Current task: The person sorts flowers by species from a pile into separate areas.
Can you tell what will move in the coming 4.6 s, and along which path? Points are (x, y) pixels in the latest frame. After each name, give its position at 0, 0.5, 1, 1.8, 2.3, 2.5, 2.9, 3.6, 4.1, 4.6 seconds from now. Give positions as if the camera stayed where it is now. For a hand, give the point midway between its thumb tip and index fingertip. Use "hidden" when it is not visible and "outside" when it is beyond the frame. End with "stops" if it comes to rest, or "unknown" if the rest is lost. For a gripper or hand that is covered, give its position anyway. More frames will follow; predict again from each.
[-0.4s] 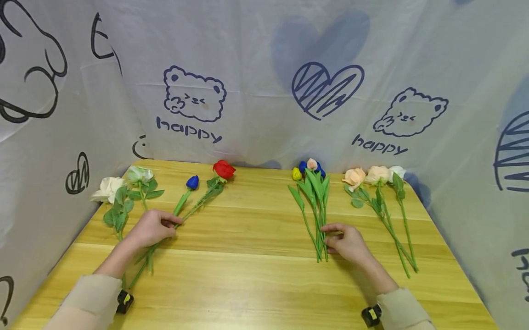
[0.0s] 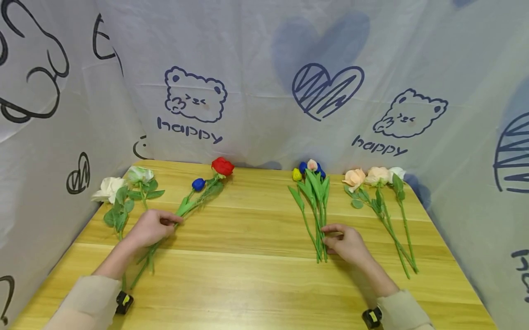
red rose: (207, 194) (209, 172) (238, 159) (257, 166) (259, 168) (264, 166) (283, 166) (359, 178) (388, 188) (393, 187)
left hand: (182, 222) (193, 206) (235, 193) (264, 198) (265, 199) (263, 198) (245, 199) (188, 205) (177, 229) (172, 235)
right hand: (318, 232) (317, 217) (277, 221) (263, 226) (265, 225) (268, 223) (287, 223) (351, 231) (388, 241) (399, 240)

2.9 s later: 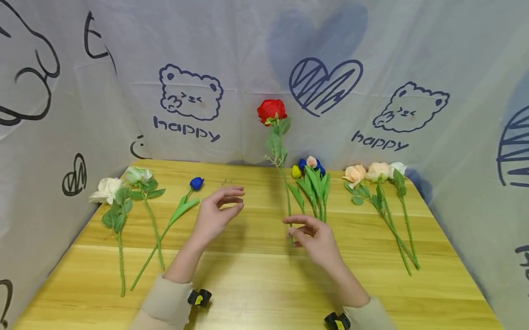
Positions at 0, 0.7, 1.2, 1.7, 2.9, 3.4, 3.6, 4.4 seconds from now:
red rose: (280, 164) (359, 175) (389, 184) (394, 183) (391, 190) stops
blue tulip: (176, 214) (176, 214) (176, 214) (176, 214) (181, 214) (185, 201) (192, 192) (252, 169)
left hand: (243, 198) (186, 204) (175, 229) (170, 235) (172, 235) (178, 223) (188, 214) (250, 191)
right hand: (286, 222) (351, 229) (389, 238) (400, 236) (400, 241) (393, 231) (385, 222) (296, 211)

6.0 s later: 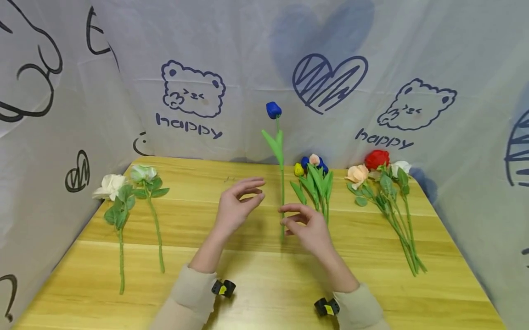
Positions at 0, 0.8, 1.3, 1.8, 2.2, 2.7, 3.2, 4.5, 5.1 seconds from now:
blue tulip: (281, 160) (316, 182) (312, 188) (310, 191) (309, 191) (308, 192) (305, 194) stops
pale green rose: (152, 207) (152, 207) (152, 207) (147, 206) (159, 203) (161, 202) (159, 203) (230, 164) (254, 158)
left hand: (262, 188) (195, 196) (171, 216) (169, 226) (166, 227) (165, 224) (165, 224) (241, 191) (263, 189)
right hand: (280, 212) (318, 222) (319, 227) (318, 228) (318, 228) (318, 227) (317, 227) (276, 218) (262, 217)

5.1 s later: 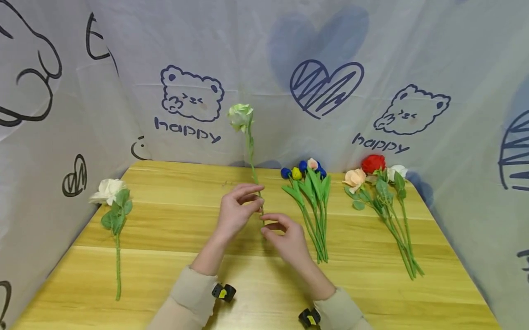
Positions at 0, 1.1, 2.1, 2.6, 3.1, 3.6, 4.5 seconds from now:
pale green rose: (252, 161) (284, 164) (383, 182) (397, 193) (398, 196) stops
large cream-white rose: (117, 224) (117, 224) (117, 224) (117, 224) (118, 222) (123, 219) (127, 219)
left hand: (261, 193) (247, 196) (144, 212) (129, 229) (137, 235) (133, 236) (130, 235)
right hand: (260, 221) (289, 222) (377, 231) (401, 239) stops

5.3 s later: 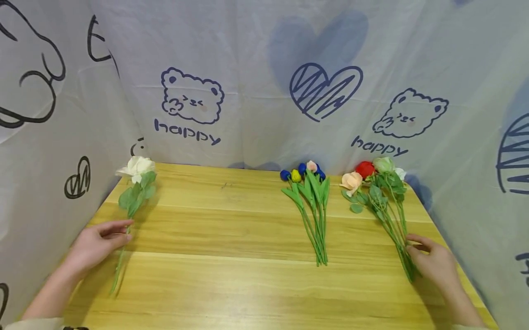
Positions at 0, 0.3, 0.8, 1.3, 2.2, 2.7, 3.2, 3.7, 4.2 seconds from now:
large cream-white rose: (133, 206) (150, 197) (200, 179) (248, 178) (272, 179) (322, 174) (379, 187) (386, 198) (386, 199)
left hand: (139, 226) (158, 213) (208, 197) (253, 194) (276, 195) (308, 201) (314, 224) (312, 229) (312, 230)
right hand: (397, 236) (377, 224) (329, 214) (279, 223) (276, 225) (320, 220) (375, 224) (391, 234) (390, 235)

